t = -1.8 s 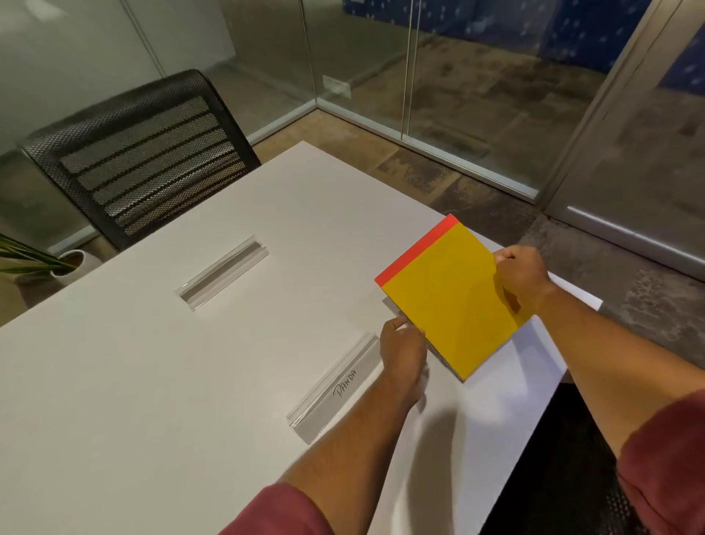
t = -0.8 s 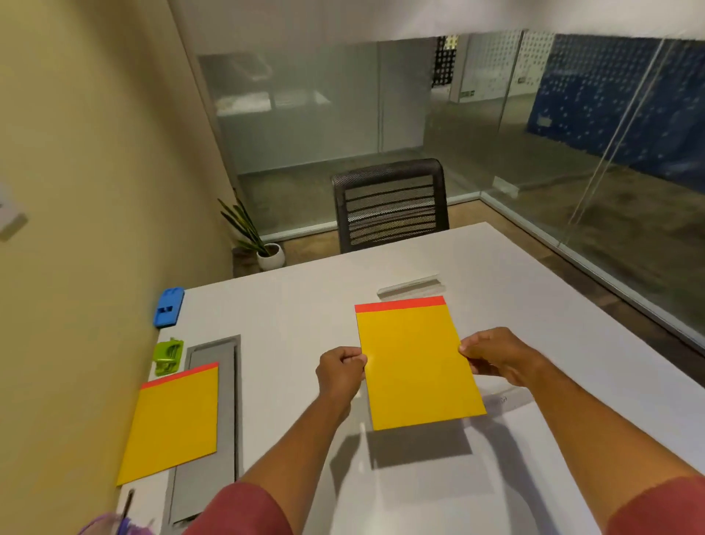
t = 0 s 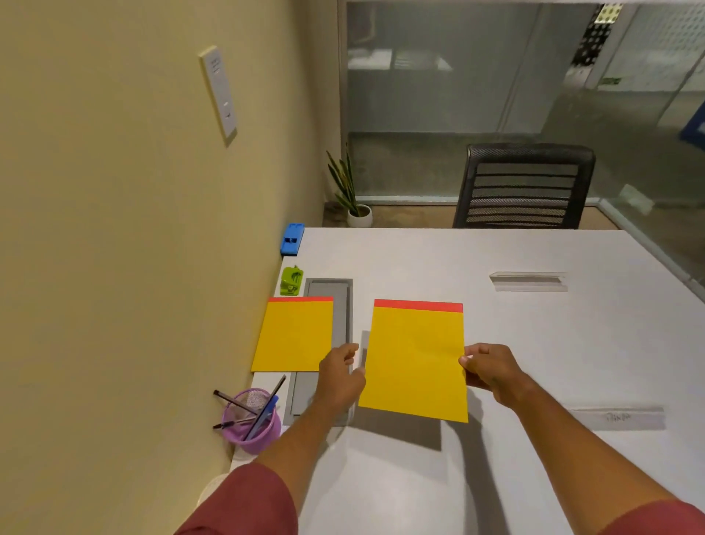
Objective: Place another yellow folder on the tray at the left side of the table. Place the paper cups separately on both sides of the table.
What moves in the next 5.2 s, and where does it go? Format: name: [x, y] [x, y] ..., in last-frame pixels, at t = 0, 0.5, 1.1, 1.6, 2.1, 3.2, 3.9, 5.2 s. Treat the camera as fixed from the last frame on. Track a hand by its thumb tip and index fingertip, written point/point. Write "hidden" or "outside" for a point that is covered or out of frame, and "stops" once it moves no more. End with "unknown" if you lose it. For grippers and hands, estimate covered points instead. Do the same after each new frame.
yellow folder with red strip: [415, 357] [383, 331] [326, 335] [299, 335] stops
white paper cup: [211, 489] [211, 489] [211, 489] [211, 489] [211, 489] [211, 489] [211, 489] [404, 441]
left hand: [362, 371]/[357, 349] [366, 406]/[324, 360] [354, 419]/[311, 378] [347, 417]/[302, 377] [344, 413]/[300, 375] [348, 461]/[292, 420] outside/[198, 510] [429, 478]/[401, 431]
right hand: [462, 363]/[460, 363] [420, 334]/[416, 331] [360, 331]/[356, 329] [332, 329]/[330, 328] [328, 331]/[334, 333] [329, 436]/[335, 381] [250, 503]/[262, 476] [436, 438]/[440, 449]

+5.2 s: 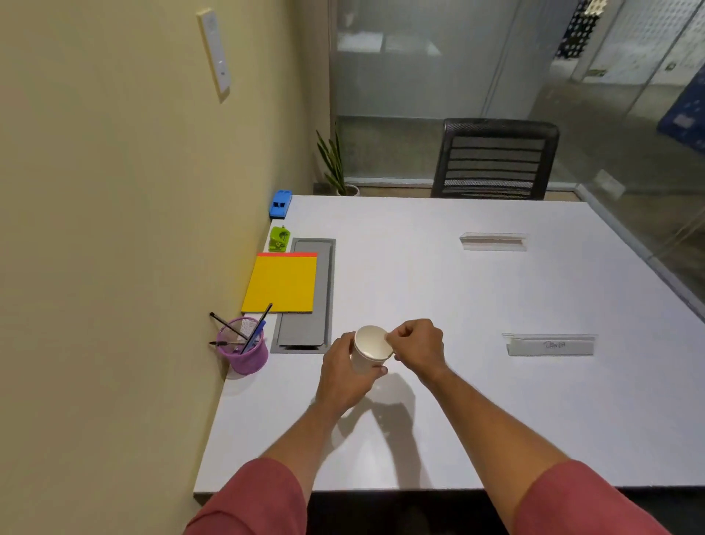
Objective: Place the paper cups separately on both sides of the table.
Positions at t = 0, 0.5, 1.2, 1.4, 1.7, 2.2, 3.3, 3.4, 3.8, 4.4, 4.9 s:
white paper cup: [372, 343] [465, 319] [512, 320] [534, 311] [586, 315] [641, 334] [635, 341] stops
white paper cup: [367, 359] [465, 330] [504, 328] [504, 321] [523, 312] [515, 315] [511, 312] [510, 312] [507, 307] [507, 296] [564, 293]
left hand: [391, 370]/[371, 339] [481, 341]/[461, 315] [521, 344]/[504, 318] [518, 341]/[504, 316] [535, 330]/[523, 309] [529, 332]/[512, 308] [526, 331]/[509, 306] [523, 332]/[506, 305] [522, 327]/[503, 300] [525, 313]/[505, 290] [548, 326]/[528, 278]
right hand: [399, 341]/[401, 349] [487, 317]/[491, 322] [537, 316]/[540, 320] [564, 307]/[565, 312] [613, 315]/[614, 318] [663, 334]/[665, 343] [664, 342]/[671, 353] [660, 336]/[669, 345] [595, 317]/[606, 317] [508, 307]/[520, 289] [543, 294]/[568, 286]

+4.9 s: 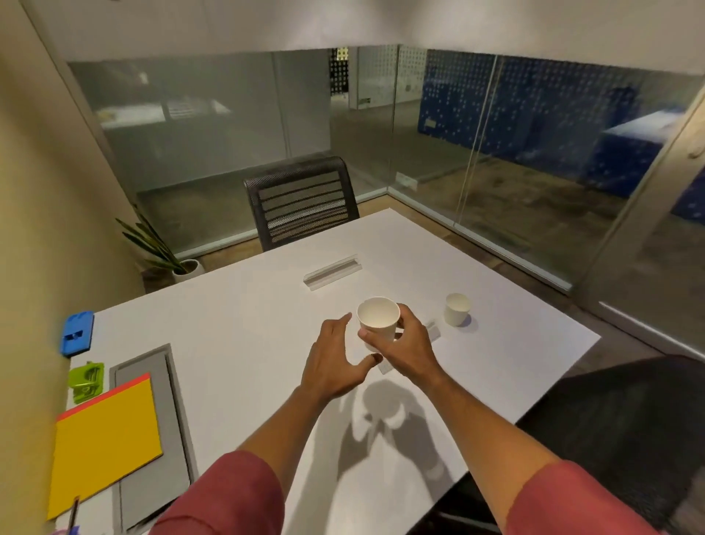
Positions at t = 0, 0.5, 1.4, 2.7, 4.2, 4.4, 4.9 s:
white paper cup: [379, 320] [511, 345] outside outside [498, 129] [466, 121] [401, 116]
left hand: [381, 355]/[352, 314] [489, 392]/[456, 312] outside outside [492, 138]/[472, 121] [464, 129]/[443, 115] [398, 123]/[379, 111]
right hand: [362, 331]/[381, 310] [486, 353]/[530, 328] outside outside [495, 132]/[497, 128] [464, 125]/[466, 121] [398, 118]/[397, 114]

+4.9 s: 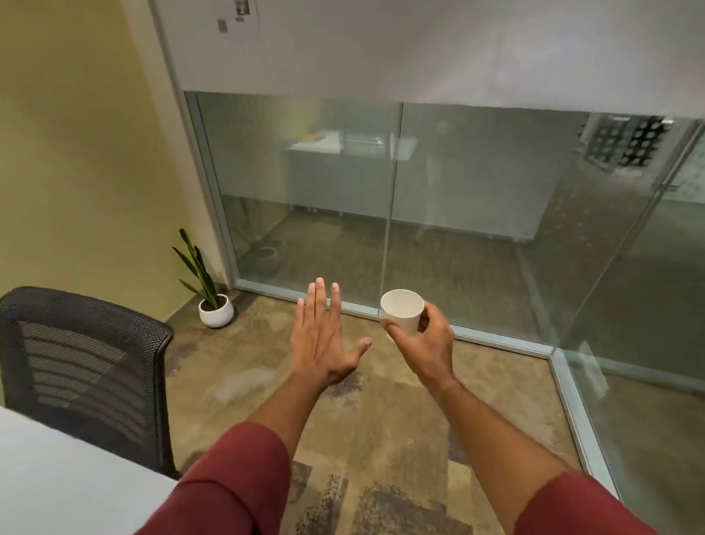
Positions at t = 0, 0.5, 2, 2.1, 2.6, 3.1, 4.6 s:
white paper cup: [402, 311] [314, 225] [25, 218] outside outside outside outside
left hand: [368, 329]/[328, 278] [295, 245]/[261, 219] [29, 237]/outside [4, 244]/outside outside outside outside
right hand: [379, 316]/[404, 301] [302, 232]/[317, 221] [19, 224]/[16, 217] outside outside outside outside

